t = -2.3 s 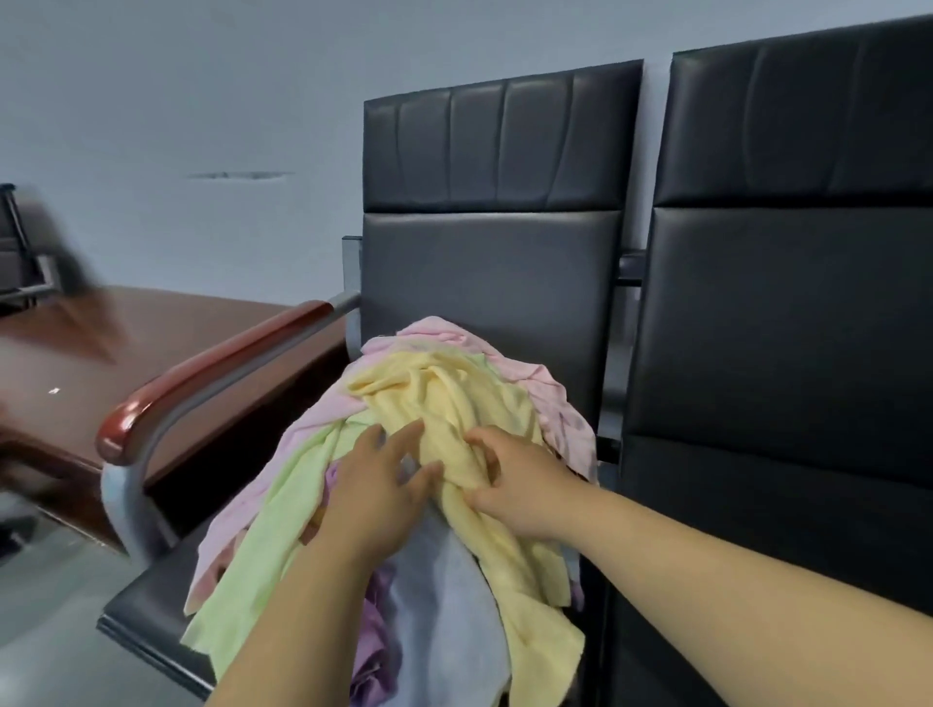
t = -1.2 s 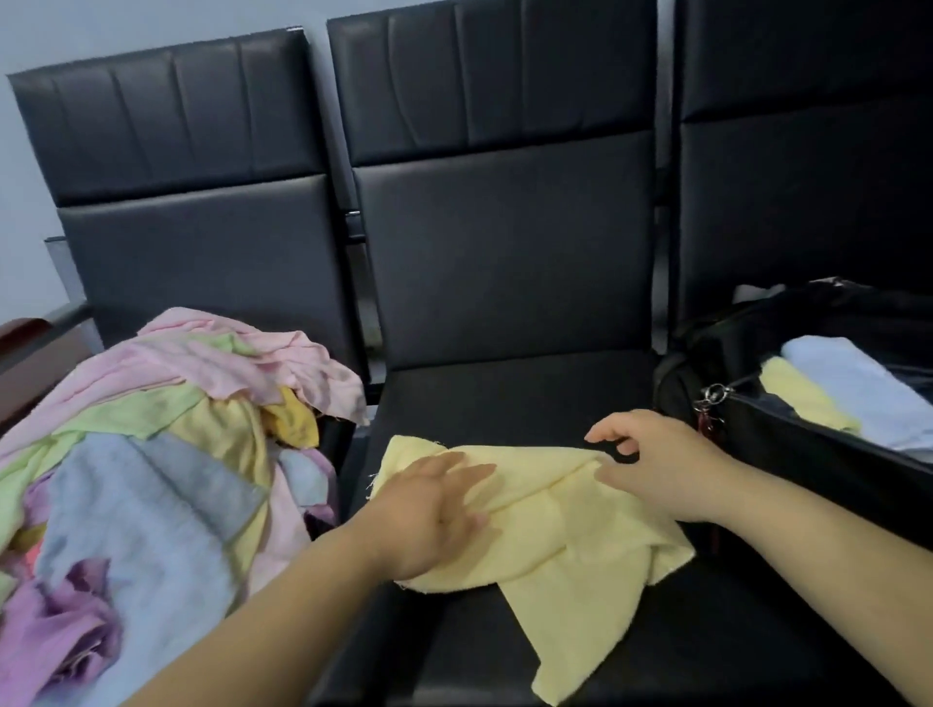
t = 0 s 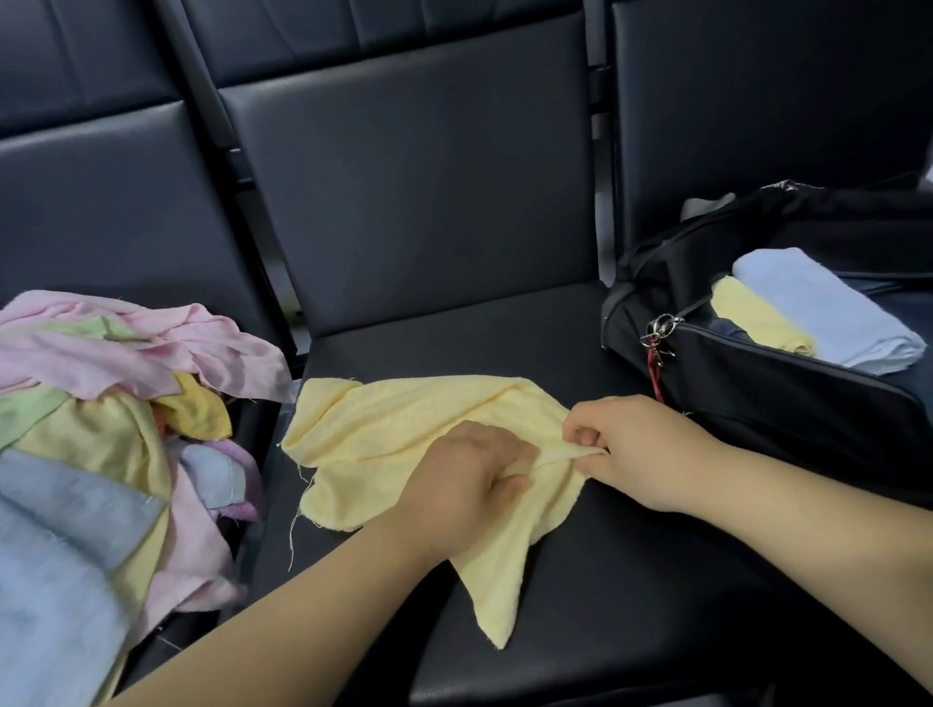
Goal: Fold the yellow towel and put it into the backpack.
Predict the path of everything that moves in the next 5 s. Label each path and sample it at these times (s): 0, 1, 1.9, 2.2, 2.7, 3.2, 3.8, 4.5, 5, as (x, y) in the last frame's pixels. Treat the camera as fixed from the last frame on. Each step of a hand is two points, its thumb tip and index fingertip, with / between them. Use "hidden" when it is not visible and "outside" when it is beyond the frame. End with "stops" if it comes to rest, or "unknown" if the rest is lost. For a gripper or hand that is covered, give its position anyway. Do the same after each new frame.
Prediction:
yellow towel: (430, 445) (464, 482) (462, 480) (465, 480) (469, 468) (483, 452) (477, 425) (465, 446) (476, 438)
left hand: (528, 477)/(525, 474) (451, 404)/(470, 402) (435, 409)/(445, 407) (424, 417)/(456, 414) (440, 427)/(462, 430) (457, 441)/(465, 427) (423, 403)/(435, 413) (383, 375)/(413, 387) (395, 393)/(415, 408)
right hand: (577, 458)/(565, 445) (532, 449)/(520, 425) (533, 422)/(527, 406) (529, 428)/(524, 414) (537, 402)/(525, 387) (536, 356)/(519, 363) (529, 350)/(513, 361) (508, 460)/(490, 448) (497, 392)/(492, 393)

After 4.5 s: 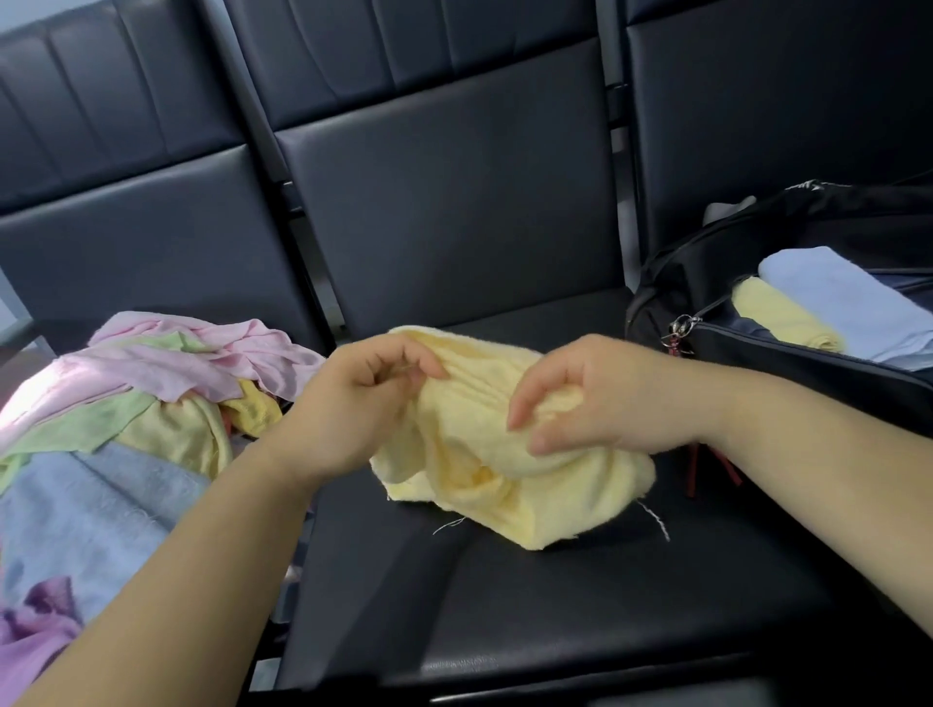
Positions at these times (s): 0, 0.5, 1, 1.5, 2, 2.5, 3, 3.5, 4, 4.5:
yellow towel: (488, 434) (498, 427) (508, 419) (520, 423) (490, 417) (385, 375) (477, 409) (378, 144) (422, 218) (505, 473)
left hand: (416, 373)/(442, 382) (426, 389)/(444, 401) (444, 414)/(457, 418) (466, 450)/(472, 434) (383, 356)/(398, 362) (289, 232)/(312, 223) (240, 250)/(281, 243) outside (289, 264)/(323, 241) (397, 484)/(429, 447)
right hand: (527, 446)/(510, 435) (515, 385)/(510, 384) (549, 356)/(535, 364) (549, 395)/(546, 391) (554, 415)/(529, 422) (508, 59)/(473, 56) (582, 228)/(512, 217) outside (531, 215)/(492, 206) (578, 437)/(551, 416)

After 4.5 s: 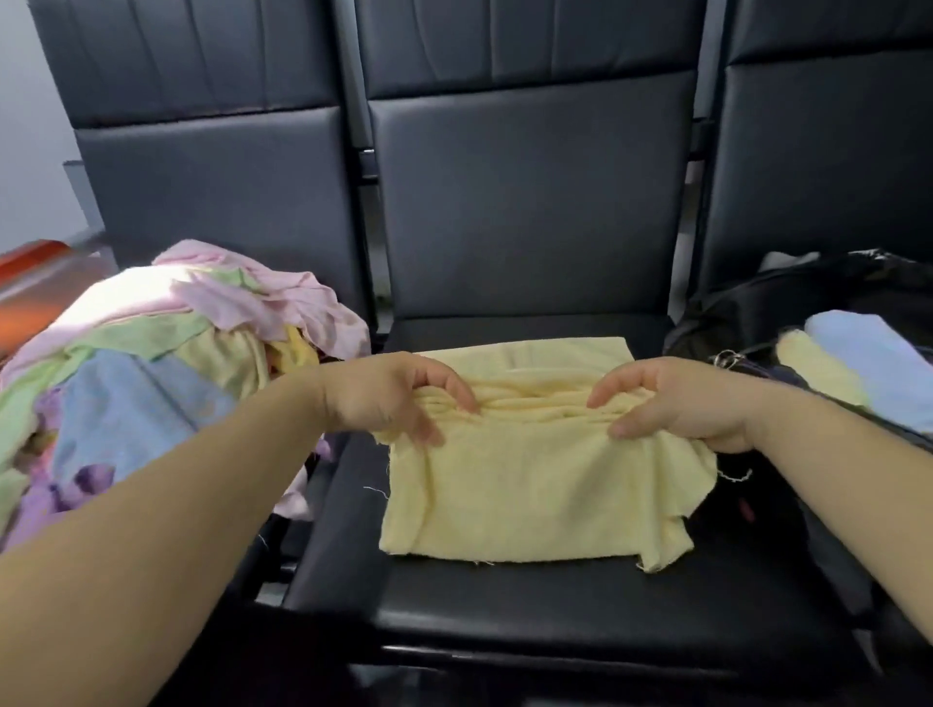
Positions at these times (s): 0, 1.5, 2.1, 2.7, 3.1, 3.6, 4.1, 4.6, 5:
yellow towel: (532, 459) (527, 537) (523, 538) (524, 537) (524, 537) (523, 537) (519, 525) (512, 514) (470, 231)
left hand: (429, 447)/(465, 421) (443, 430)/(457, 408) (419, 408)/(439, 410) (414, 408)/(418, 409) (400, 411)/(403, 409) (401, 411)/(398, 403) (380, 397)/(382, 398) (337, 382)/(348, 378) (264, 91)/(274, 84)
right hand: (607, 441)/(586, 416) (590, 444)/(590, 430) (619, 421)/(615, 408) (597, 436)/(600, 425) (617, 430)/(606, 421) (627, 418)/(612, 405) (623, 420)/(607, 404) (612, 381)/(617, 369) (650, 74)/(656, 64)

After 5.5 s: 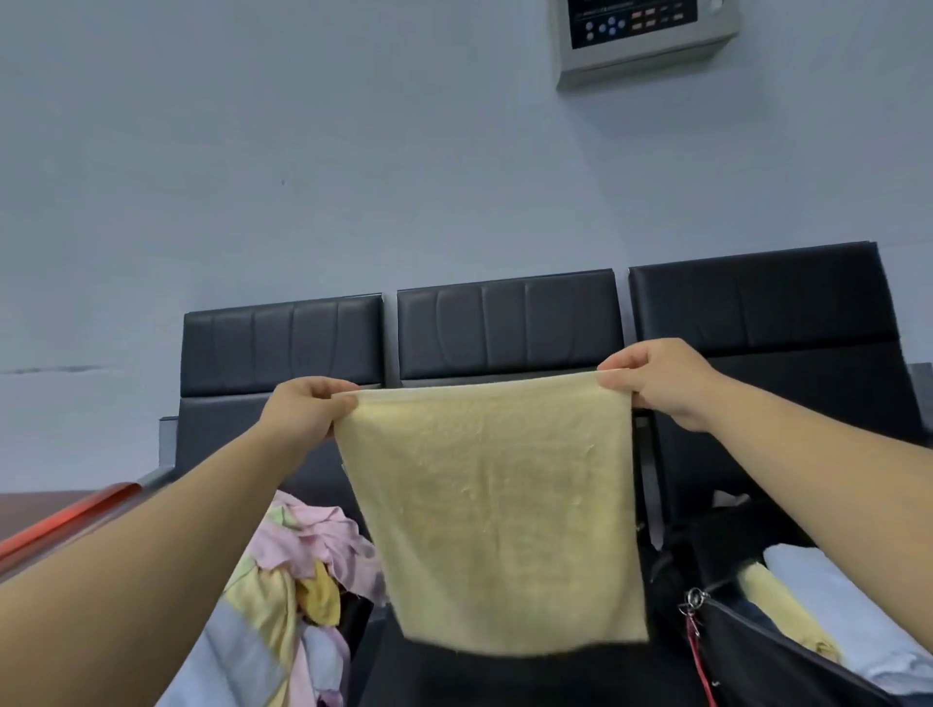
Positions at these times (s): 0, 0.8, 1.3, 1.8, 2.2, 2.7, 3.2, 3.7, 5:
yellow towel: (499, 513) (498, 526) outside (519, 701) (537, 698) (536, 678) (537, 665) outside outside
left hand: (353, 399)/(359, 393) (360, 500)/(369, 490) (367, 661)/(376, 657) (421, 631)/(421, 619) outside/(504, 680) (509, 697)/(501, 653) outside outside (487, 659)/(491, 638)
right hand: (598, 381)/(598, 373) (617, 488)/(610, 483) (636, 668)/(620, 657) (606, 623)/(597, 604) (615, 670)/(603, 665) outside outside outside (594, 661)/(600, 653)

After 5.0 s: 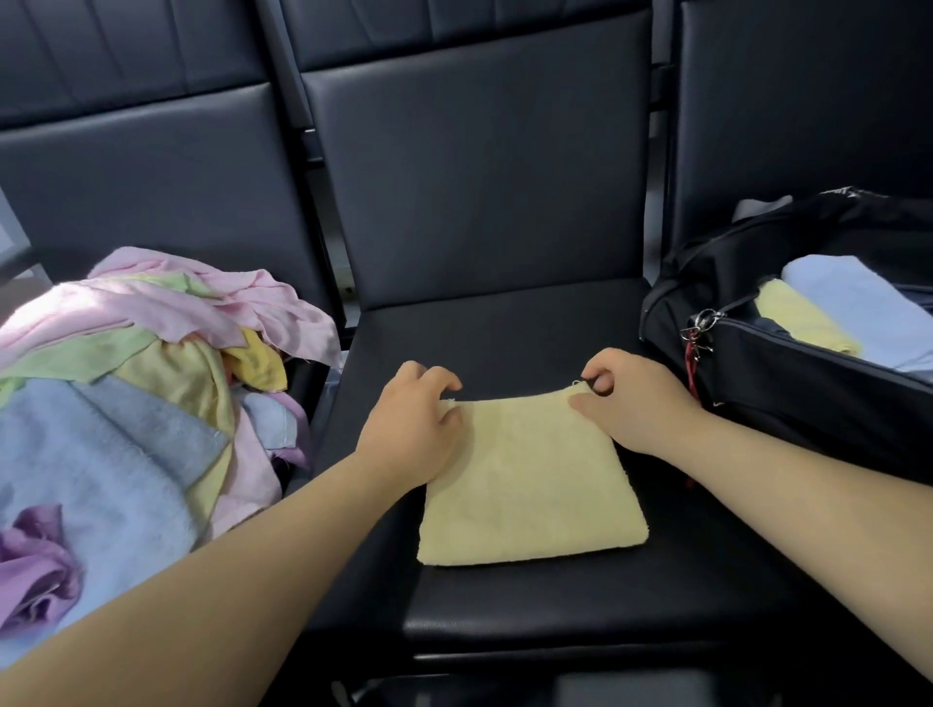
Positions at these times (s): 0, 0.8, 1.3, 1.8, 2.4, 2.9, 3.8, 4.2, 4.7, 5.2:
yellow towel: (531, 478) (515, 479) (525, 476) (528, 455) (524, 466) (534, 496) outside outside outside (924, 331)
left hand: (453, 405)/(457, 384) (481, 571)/(491, 484) (454, 463)/(460, 444) (454, 427)/(452, 402) (459, 439)/(477, 437) (466, 466)/(486, 429) (807, 298)/(816, 231) outside/(921, 270) (893, 344)/(880, 303) (892, 344)/(875, 304)
right hand: (575, 394)/(583, 386) (577, 506)/(547, 480) (589, 493)/(566, 432) (583, 410)/(575, 398) (578, 425)/(533, 454) (545, 498)/(513, 473) outside outside outside (932, 323)/(928, 282)

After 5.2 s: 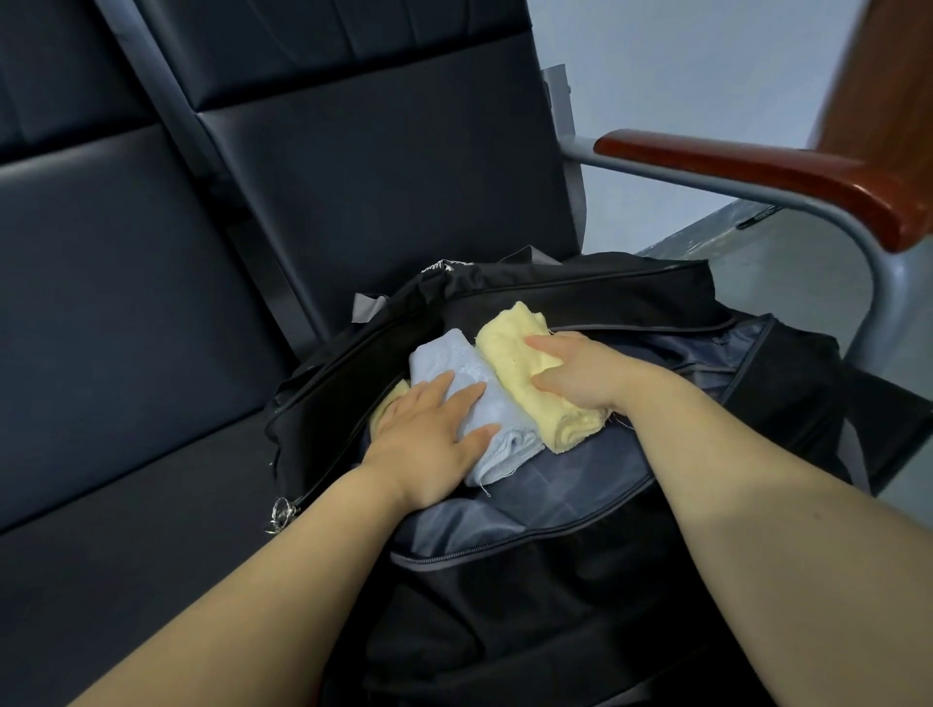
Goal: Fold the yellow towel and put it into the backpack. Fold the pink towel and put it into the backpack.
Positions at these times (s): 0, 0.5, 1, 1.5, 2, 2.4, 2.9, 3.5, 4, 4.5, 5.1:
yellow towel: (536, 379) (522, 333) stops
left hand: (490, 424)/(479, 378) (392, 447)/(378, 375) outside unknown
right hand: (532, 376)/(525, 333) (452, 419)/(452, 355) outside outside outside outside outside outside outside outside outside

